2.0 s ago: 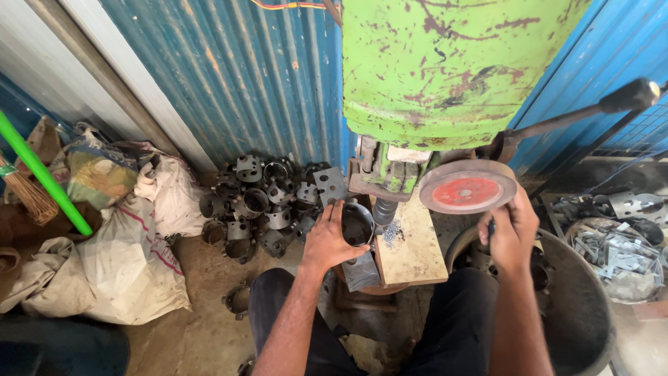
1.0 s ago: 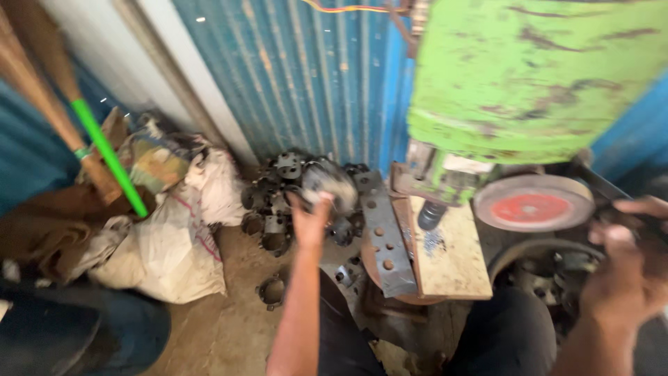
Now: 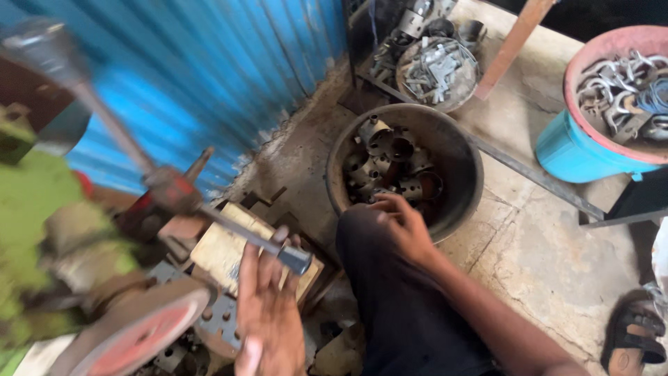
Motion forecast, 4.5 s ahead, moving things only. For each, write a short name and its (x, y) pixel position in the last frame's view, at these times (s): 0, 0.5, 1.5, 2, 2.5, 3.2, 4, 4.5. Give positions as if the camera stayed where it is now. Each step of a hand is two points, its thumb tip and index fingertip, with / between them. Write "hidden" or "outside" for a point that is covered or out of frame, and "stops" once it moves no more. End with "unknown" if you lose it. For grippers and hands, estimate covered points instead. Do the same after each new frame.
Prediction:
perforated metal ring: hidden hidden (303, 297) outside outside (194, 368) (181, 351) (182, 352)
drill press feed lever with black knobs: (173, 191) (164, 236) (121, 250) (119, 262) (172, 207) (130, 242) (137, 245) (158, 223)
left hand: (249, 324)/(252, 238) (277, 295)/(278, 284) outside/(269, 283) (302, 370)/(278, 285) (315, 362)/(276, 270) (240, 351)/(172, 334) (229, 335)/(165, 322) (231, 336)/(164, 322)
right hand: (376, 217)/(373, 191) (383, 203)/(379, 164) (347, 248)/(354, 230) (178, 375)/(193, 352) (297, 237)/(280, 211) (222, 275)/(196, 221) (219, 284)/(198, 244) (237, 265)/(215, 233)

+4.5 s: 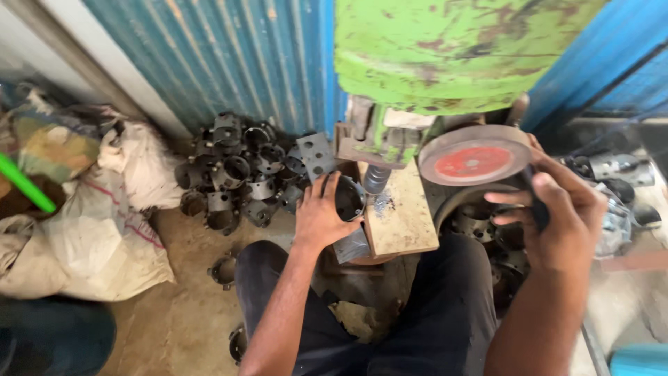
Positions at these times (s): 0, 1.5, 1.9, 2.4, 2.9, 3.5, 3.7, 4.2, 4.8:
right hand: (545, 178)/(527, 150) (509, 183)/(505, 157) (508, 162)/(486, 170) (507, 161)/(484, 160) (505, 160)/(483, 161) (505, 163)/(484, 164) (505, 160)/(483, 164) (504, 161)/(489, 157) (502, 164)/(489, 158)

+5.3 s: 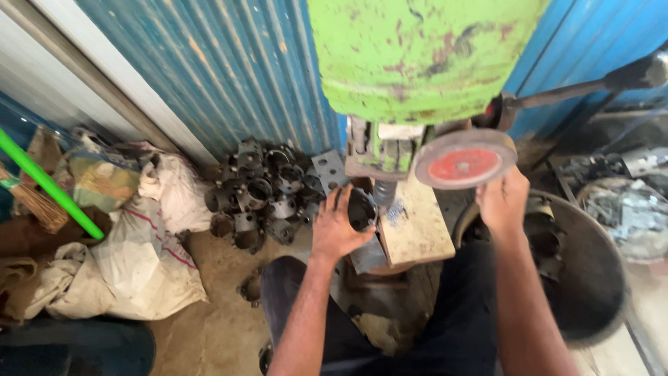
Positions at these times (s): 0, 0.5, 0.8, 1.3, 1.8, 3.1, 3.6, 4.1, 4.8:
left hand: (371, 231)/(347, 185) (373, 217)/(330, 185) (358, 235)/(334, 179) (373, 224)/(333, 185) (373, 225)/(333, 184) (370, 226)/(333, 181) (373, 223)/(336, 179) stops
right hand: (492, 157)/(479, 156) (579, 151)/(581, 129) (579, 142)/(559, 144) (541, 165)/(532, 159) (537, 173)/(526, 169) (500, 171)/(485, 186) (499, 170)/(489, 192) (498, 175)/(484, 176) (508, 170)/(490, 172)

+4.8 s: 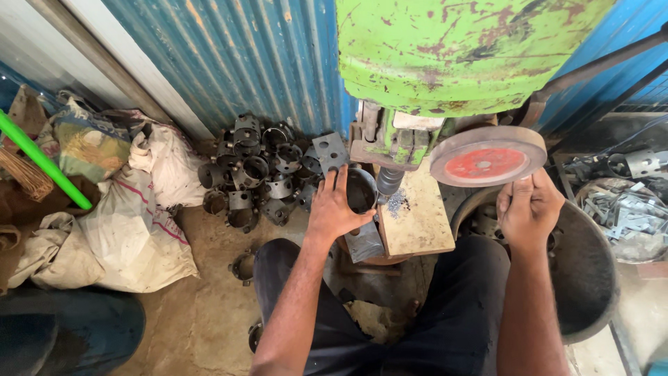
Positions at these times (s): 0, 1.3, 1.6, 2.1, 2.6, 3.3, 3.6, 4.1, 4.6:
perforated metal ring: (357, 191) (356, 192) (355, 191) (349, 202) (354, 195) stops
right hand: (525, 170)/(505, 170) (525, 171)/(504, 167) (533, 175)/(520, 164) (644, 160)/(611, 141) (609, 172)/(577, 169) (578, 192)/(549, 177) (528, 200)/(530, 179) (510, 175)/(496, 187) (513, 177)/(502, 193)

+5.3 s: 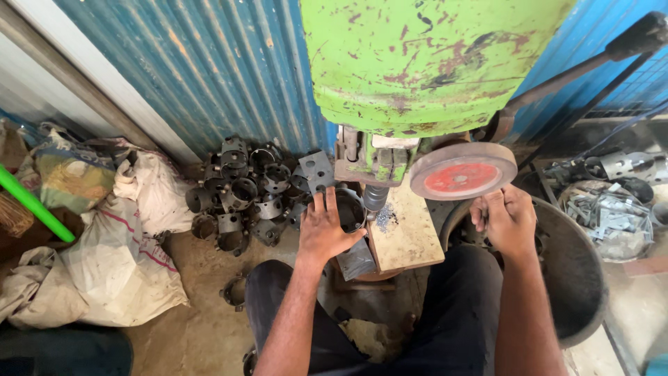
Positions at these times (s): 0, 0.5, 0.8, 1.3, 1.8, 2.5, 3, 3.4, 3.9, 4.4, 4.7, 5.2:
left hand: (363, 233)/(327, 186) (362, 233)/(327, 187) (362, 232)/(327, 186) (361, 232)/(327, 185) (351, 208)/(304, 191) (357, 238)/(331, 187) (358, 236)/(329, 186) (358, 237)/(330, 186) (357, 237)/(327, 188) (360, 233)/(332, 186) stops
right hand: (492, 184)/(481, 205) (492, 182)/(481, 203) (490, 179)/(481, 201) (484, 176)/(475, 173) (596, 180)/(597, 148) (566, 182)/(534, 184) (555, 188)/(526, 189) (548, 197)/(524, 188) (501, 203)/(504, 174) (489, 180)/(487, 171) (489, 179)/(488, 162) (489, 181)/(506, 145)

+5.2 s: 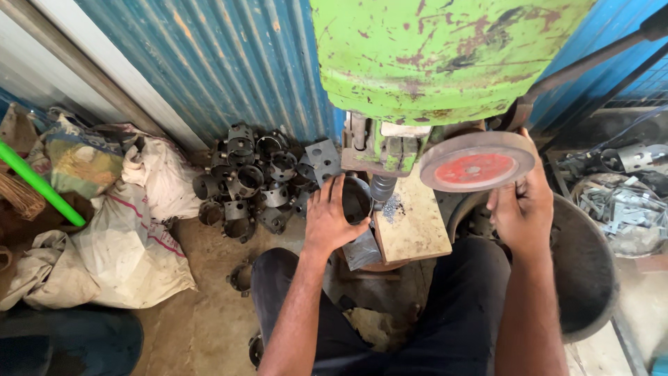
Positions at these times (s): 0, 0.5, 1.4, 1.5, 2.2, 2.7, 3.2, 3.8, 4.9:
perforated metal ring: (351, 202) (352, 201) (352, 200) (351, 200) (350, 199) (258, 167) hidden hidden hidden
drill press feed lever with black knobs: (519, 112) (519, 110) (517, 109) (517, 109) (521, 112) (525, 111) (543, 98) (516, 105) (522, 109)
left hand: (365, 222)/(340, 174) (366, 223)/(339, 173) (368, 224)/(342, 172) (367, 224)/(342, 171) (367, 225)/(339, 173) (260, 159)/(206, 157) (497, 257)/(482, 207) (553, 245)/(508, 190) (573, 244)/(524, 188)
right hand: (502, 172)/(523, 134) (503, 170)/(493, 164) (501, 168)/(488, 165) (500, 168)/(487, 166) (583, 207)/(593, 170) (581, 196)/(561, 194) (576, 232)/(564, 186) (545, 269)/(553, 260) (497, 268)/(499, 266)

